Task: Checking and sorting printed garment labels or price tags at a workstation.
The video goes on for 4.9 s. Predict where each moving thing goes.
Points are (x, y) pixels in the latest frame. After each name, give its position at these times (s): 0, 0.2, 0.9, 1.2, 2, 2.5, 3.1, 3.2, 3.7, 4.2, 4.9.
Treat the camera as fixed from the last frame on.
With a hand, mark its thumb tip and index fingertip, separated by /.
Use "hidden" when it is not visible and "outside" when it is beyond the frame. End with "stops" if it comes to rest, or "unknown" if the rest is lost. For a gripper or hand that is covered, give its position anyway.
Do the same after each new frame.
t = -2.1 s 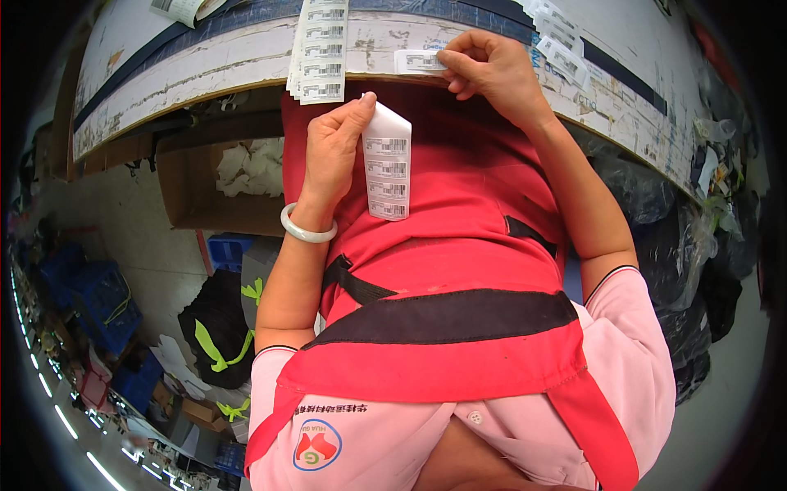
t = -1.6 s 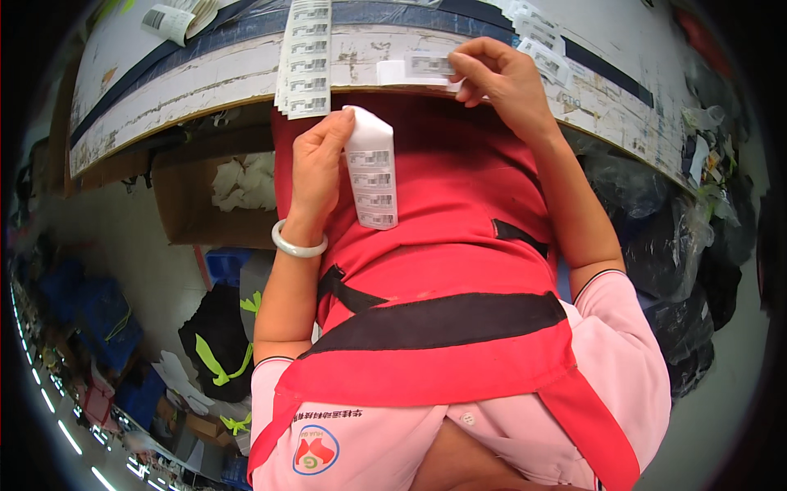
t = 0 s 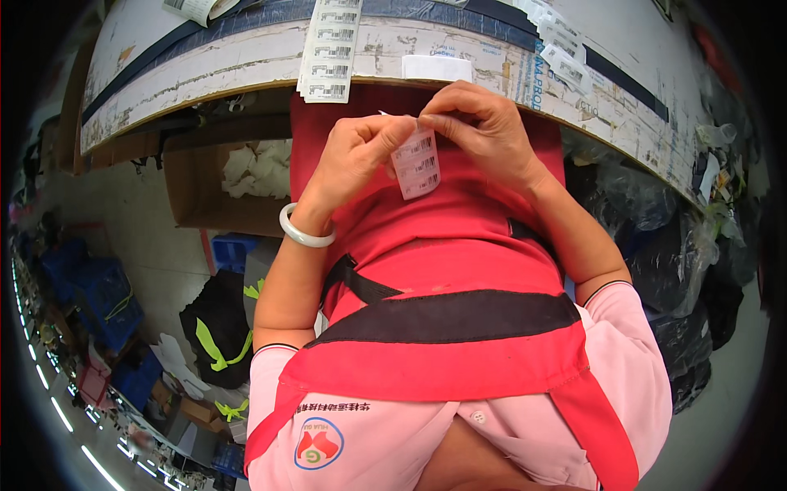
white label backing strip: (416, 160) (409, 164) (410, 162) (410, 163) (404, 155) (411, 149) (406, 136) (414, 137) (402, 151) stops
barcode sticker: (409, 125) (437, 66) (433, 65) (432, 66) (537, 51) (564, 61) (565, 71) (565, 71) (565, 71) (565, 71) hidden
barcode sticker: (417, 145) (407, 160) (409, 157) (409, 156) (406, 161) (418, 152) (406, 140) (420, 112) (431, 65) (429, 66) (482, 56)
barcode sticker: (421, 166) (413, 177) (415, 174) (415, 173) (420, 177) (431, 174) (418, 156) (426, 148) (408, 172) (409, 174) (417, 172)
barcode sticker: (422, 185) (419, 192) (419, 191) (419, 191) (418, 195) (430, 193) (420, 171) (432, 166) (412, 197) (412, 198) (419, 195)
left hand: (410, 131)/(419, 137) (385, 106)/(414, 129) (393, 112)/(414, 130) (394, 111)/(415, 129) (399, 139)/(415, 127) (407, 143)/(418, 127) (411, 144)/(417, 138) (399, 129)/(415, 140) (392, 118)/(411, 132) (394, 121)/(413, 135) (399, 132)/(411, 130)
right hand: (430, 124)/(428, 119) (458, 65)/(455, 68) (448, 60)/(450, 66) (445, 61)/(448, 67) (556, 58)/(552, 62) (530, 84)/(535, 78) (431, 124)/(429, 124) (440, 101)/(438, 102) (448, 57)/(449, 64) (444, 58)/(445, 63) (515, 52)/(506, 57)

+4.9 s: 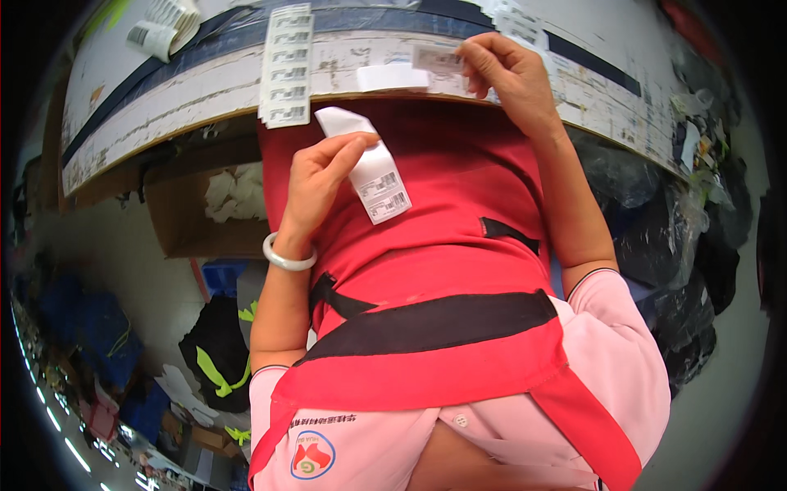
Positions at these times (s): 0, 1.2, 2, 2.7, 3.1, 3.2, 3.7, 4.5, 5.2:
white label backing strip: (370, 166) (359, 142) (359, 155) (361, 152) (374, 156) (376, 158) (361, 141) (367, 156) (368, 156)
barcode sticker: (437, 58) (526, 59) (526, 59) (526, 59) hidden hidden hidden hidden hidden
barcode sticker: (380, 185) (378, 133) (387, 77) (399, 75) (523, 52) stops
barcode sticker: (389, 206) (389, 162) (371, 196) (379, 193) (403, 187) (405, 188) (380, 159) (386, 76) (383, 74)
left hand: (362, 146)/(375, 141) (367, 161)/(379, 162) (360, 148)/(377, 156) (367, 149)/(379, 152) (381, 165)/(387, 143) (385, 167)/(391, 144) (381, 169)/(388, 156) (358, 147)/(382, 166) (364, 150)/(385, 165)
right hand: (471, 49)/(463, 55) (400, 119)/(397, 120) (400, 66)/(403, 69) (422, 63)/(419, 68) (531, 62)/(537, 64) (529, 61)/(538, 63) (404, 158)/(406, 162) (404, 66)/(404, 69) (400, 65)/(403, 69)

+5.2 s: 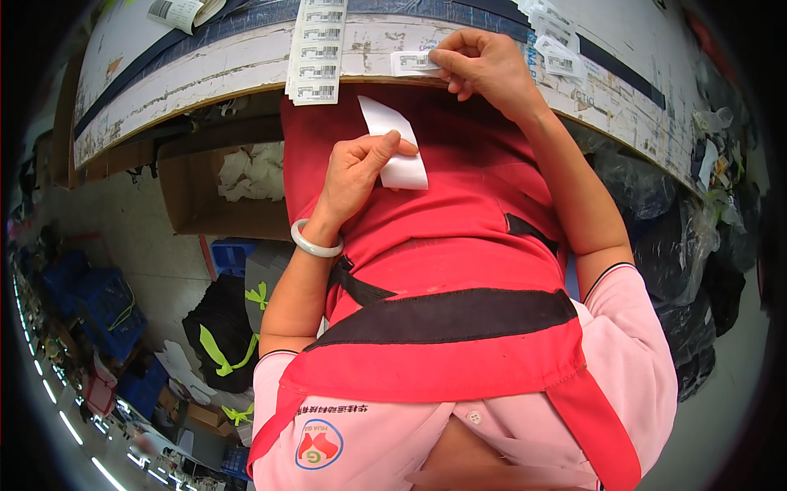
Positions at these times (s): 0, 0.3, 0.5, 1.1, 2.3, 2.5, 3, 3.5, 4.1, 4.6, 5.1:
strip of barcode labels: (320, 53) (320, 53) (320, 53) (320, 53) (320, 53) (313, 49) (296, 82) (331, 75) (339, 159) (357, 201) (366, 180)
barcode sticker: (419, 61) (419, 63) (416, 63) (552, 52) (562, 62) stops
barcode sticker: hidden hidden hidden hidden hidden hidden (282, 38) (336, 25) (339, 106) (360, 142) (373, 131)
left hand: (393, 136)/(412, 153) (396, 138)/(411, 155) (394, 138)/(410, 154) (390, 144)/(408, 161) (267, 173)/(265, 166) (267, 156)/(266, 145) (301, 119)/(324, 121) (304, 113)/(325, 125) (320, 116)/(336, 111) (368, 150)/(377, 145) (380, 139)/(385, 134)
right hand: (434, 54)/(436, 58) (431, 55)/(436, 61) (430, 55)/(436, 61) (562, 54)/(558, 59) (340, 96)/(333, 78) (335, 86)/(338, 80) (330, 133)/(328, 122) (344, 114)/(349, 128) (364, 193)/(364, 184) (400, 142)/(390, 146) (409, 127)/(396, 138)

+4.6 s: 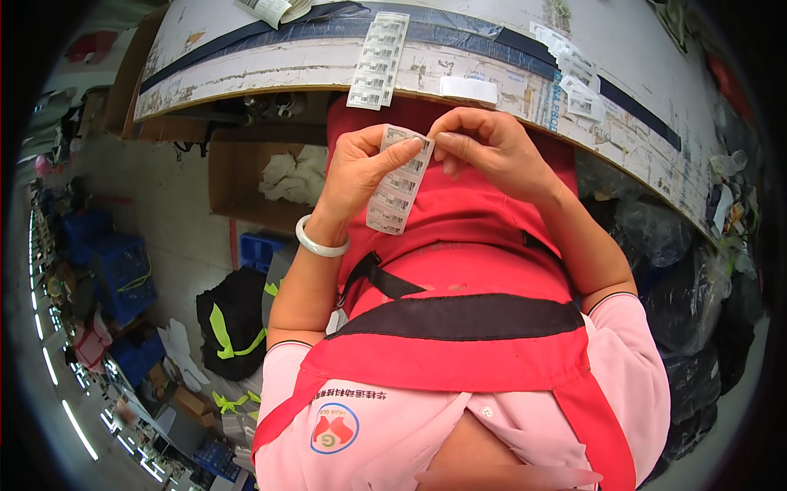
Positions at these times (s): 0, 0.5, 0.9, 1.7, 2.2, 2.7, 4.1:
strip of barcode labels: (400, 180) (409, 166) (409, 162) (435, 160) (438, 157) (437, 159) (441, 166)
barcode sticker: (408, 137) (419, 123) (419, 118) (437, 104) (464, 82) stops
left hand: (414, 145)/(421, 144) (425, 140)/(429, 138) (425, 139)/(432, 138) (438, 130)/(441, 130) (421, 128)/(430, 129) (425, 130)/(431, 129) (433, 137)/(439, 137)
right hand: (441, 140)/(432, 144) (449, 131)/(437, 141) (449, 134)/(437, 139) (462, 112)/(458, 117) (482, 84)/(481, 88) (480, 85)/(480, 93) (474, 83)/(479, 90)

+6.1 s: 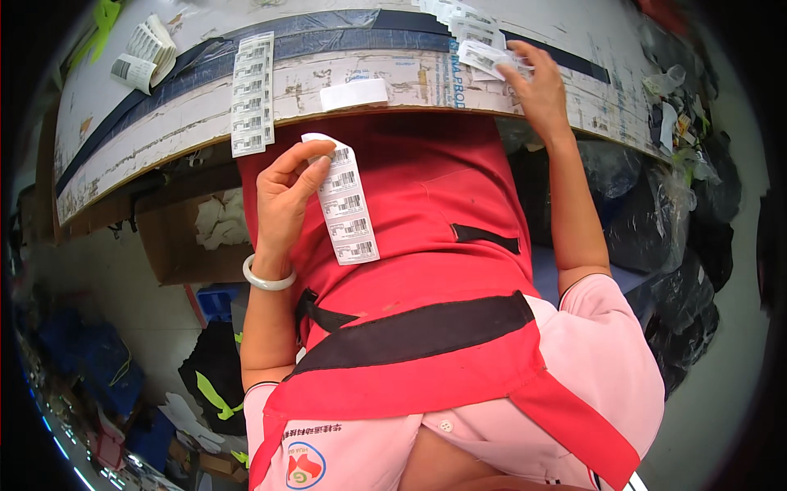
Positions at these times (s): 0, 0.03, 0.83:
left hand: (330, 160)/(336, 145) (330, 161)/(335, 142) (338, 181)/(349, 166)
right hand: (497, 63)/(496, 56) (506, 59)/(508, 50) (342, 138)/(339, 145)

